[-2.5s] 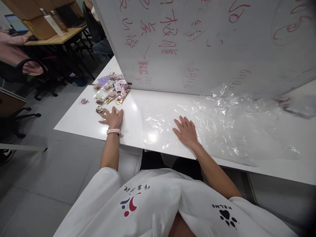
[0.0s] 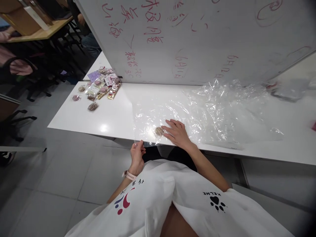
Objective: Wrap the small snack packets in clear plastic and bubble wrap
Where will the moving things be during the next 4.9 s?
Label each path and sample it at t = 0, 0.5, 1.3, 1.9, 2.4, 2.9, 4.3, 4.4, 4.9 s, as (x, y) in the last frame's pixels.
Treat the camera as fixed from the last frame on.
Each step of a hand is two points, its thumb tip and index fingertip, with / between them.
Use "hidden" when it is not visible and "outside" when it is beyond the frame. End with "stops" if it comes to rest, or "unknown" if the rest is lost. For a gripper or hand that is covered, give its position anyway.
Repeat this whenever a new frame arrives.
clear plastic sheet: (164, 120) (176, 119) (186, 123) (191, 124) (196, 123) (179, 126) (164, 124) stops
small tan snack packet: (159, 131) (167, 134) hidden hidden hidden hidden (172, 140) (173, 140) (175, 143)
left hand: (143, 139)/(140, 143) (171, 132)/(172, 134) (185, 143)/(192, 140) (184, 150)/(189, 140) (184, 150)/(188, 140) (183, 149)/(189, 137) (159, 149)/(169, 141) (160, 149)/(167, 139) (180, 158)/(173, 133)
right hand: (164, 133)/(161, 127) (165, 135)/(162, 125) (190, 130)/(187, 125) (222, 130)/(229, 132) (238, 120)/(235, 124) (193, 134)/(189, 133) (184, 153)/(177, 142) (185, 156)/(175, 140) (177, 150)/(172, 133)

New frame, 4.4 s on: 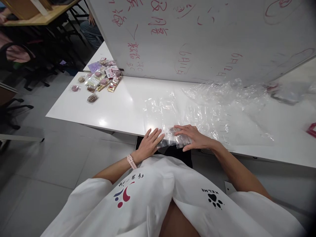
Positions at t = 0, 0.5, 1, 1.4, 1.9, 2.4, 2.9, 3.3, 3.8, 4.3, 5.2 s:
clear plastic sheet: (164, 121) (163, 121) (164, 119) (160, 118) (161, 118) (164, 115) (161, 119) (162, 119) (164, 117) (164, 118) (174, 118)
small tan snack packet: (171, 136) (173, 138) (174, 136) (171, 134) (167, 134) (169, 128) (170, 134) (170, 133) (172, 133) (170, 135) (171, 126)
left hand: (158, 144)/(165, 135) (177, 153)/(171, 128) (173, 140)/(174, 129) (172, 140)/(170, 127) (162, 134)/(158, 125) (162, 127)/(159, 118) (174, 147)/(170, 124) (170, 144)/(169, 127) (172, 138)/(171, 125) (166, 140)/(170, 126) (171, 123)/(169, 116)
right hand: (182, 151)/(173, 136) (175, 146)/(171, 129) (178, 150)/(173, 127) (175, 147)/(171, 128) (167, 139)/(165, 128) (175, 135)/(166, 128) (170, 140)/(169, 125) (172, 142)/(173, 124) (178, 144)/(173, 126) (173, 138)/(169, 125) (181, 125)/(182, 118)

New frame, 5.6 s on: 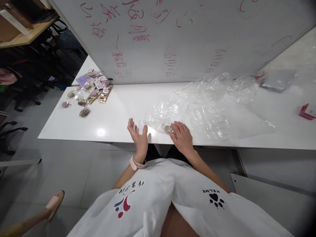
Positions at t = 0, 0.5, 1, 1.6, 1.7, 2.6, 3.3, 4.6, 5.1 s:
clear plastic sheet: (165, 118) (173, 120) (178, 122) (175, 124) (174, 125) (172, 117) (172, 118) hidden (301, 71)
small tan snack packet: (169, 129) (169, 129) (177, 133) (173, 131) (173, 131) (172, 117) (172, 118) hidden hidden
left hand: (146, 123)/(134, 117) (162, 121)/(164, 117) (174, 131)/(174, 120) (164, 135)/(173, 129) (167, 133)/(172, 128) (169, 113)/(167, 116) (172, 119)/(172, 115) (183, 128)/(182, 113) (181, 127)/(182, 114)
right hand: (171, 131)/(171, 124) (170, 132)/(167, 125) (177, 137)/(176, 128) (184, 137)/(174, 129) (183, 134)/(174, 129) (175, 118)/(173, 115) (174, 116)/(173, 115) unknown

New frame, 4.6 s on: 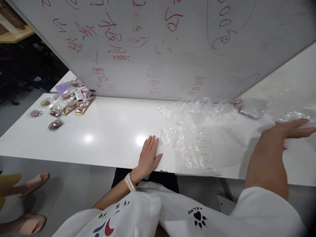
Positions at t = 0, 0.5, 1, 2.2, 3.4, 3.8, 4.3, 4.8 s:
large crinkled clear plastic sheet: (195, 118) (195, 118) (194, 120) (143, 137) (143, 142) stops
brown snack packet: (56, 124) (56, 124) (56, 124) (56, 124) (54, 118) (75, 127) (100, 136) (138, 151)
small pink snack packet: hidden hidden hidden hidden hidden hidden (76, 91) (143, 150)
left hand: (161, 153)/(160, 137) (159, 151)/(160, 137) (171, 109)/(171, 112) (96, 186)/(96, 183) (60, 122)/(60, 119) (87, 97)/(84, 92) (82, 97)/(79, 92) (142, 163)/(146, 146)

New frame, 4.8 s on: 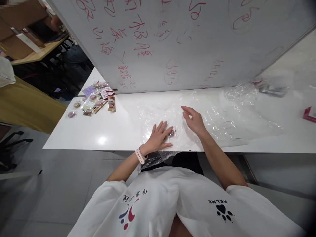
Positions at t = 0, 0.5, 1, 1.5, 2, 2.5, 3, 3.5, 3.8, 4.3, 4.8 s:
large crinkled clear plastic sheet: (168, 132) (169, 129) (171, 119) (167, 120) (167, 121) (165, 118) (170, 118) (177, 118) (179, 115) (164, 112) (166, 117)
brown snack packet: (166, 135) (163, 134) (164, 130) (162, 128) (163, 128) (160, 119) hidden hidden hidden hidden hidden
small pink snack packet: (172, 133) (172, 133) (172, 131) (168, 128) (168, 127) (167, 119) hidden hidden hidden hidden hidden
left hand: (173, 145)/(174, 129) (148, 155)/(147, 159) (164, 128)/(164, 124) (161, 130)/(161, 128) (162, 134)/(165, 127) (157, 121)/(157, 121) (161, 121)/(163, 115) (166, 127)/(169, 118) (160, 128)/(169, 118) (162, 125)/(166, 121) (163, 121)/(162, 119)
right hand: (184, 112)/(180, 107) (175, 151)/(170, 146) (185, 127)/(182, 121) (173, 130)/(171, 128) (170, 135)/(168, 127) (169, 115)/(168, 113) (166, 126)/(162, 121) (188, 121)/(190, 124) (202, 100)/(199, 105) (165, 125)/(160, 119) (170, 120)/(168, 118)

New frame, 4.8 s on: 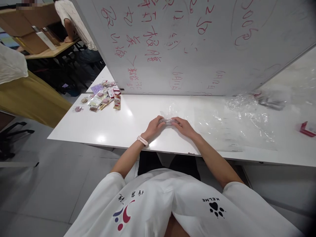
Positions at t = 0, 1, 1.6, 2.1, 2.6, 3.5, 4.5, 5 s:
large crinkled clear plastic sheet: (168, 118) (168, 113) (311, 80) (275, 90) (271, 98) stops
flat clear plastic bag: (217, 130) (217, 130) (217, 130) (217, 130) (212, 125) (169, 129) (175, 131) (175, 131)
long gold snack packet: hidden hidden (106, 103) (106, 103) (106, 103) (106, 103) (112, 103) (115, 103)
left hand: (165, 122)/(164, 120) (165, 119)/(170, 114) (153, 137)/(152, 130) (153, 136)/(153, 128) (156, 137)/(156, 132) (142, 123)/(137, 114) (113, 106)/(111, 105) (114, 112)/(114, 106)
right hand: (172, 122)/(170, 120) (170, 115)/(168, 109) (253, 84)/(229, 91) (260, 82)/(262, 72) (201, 140)/(201, 135) (149, 135)/(149, 128) (159, 129)/(159, 122) (159, 129)/(159, 122)

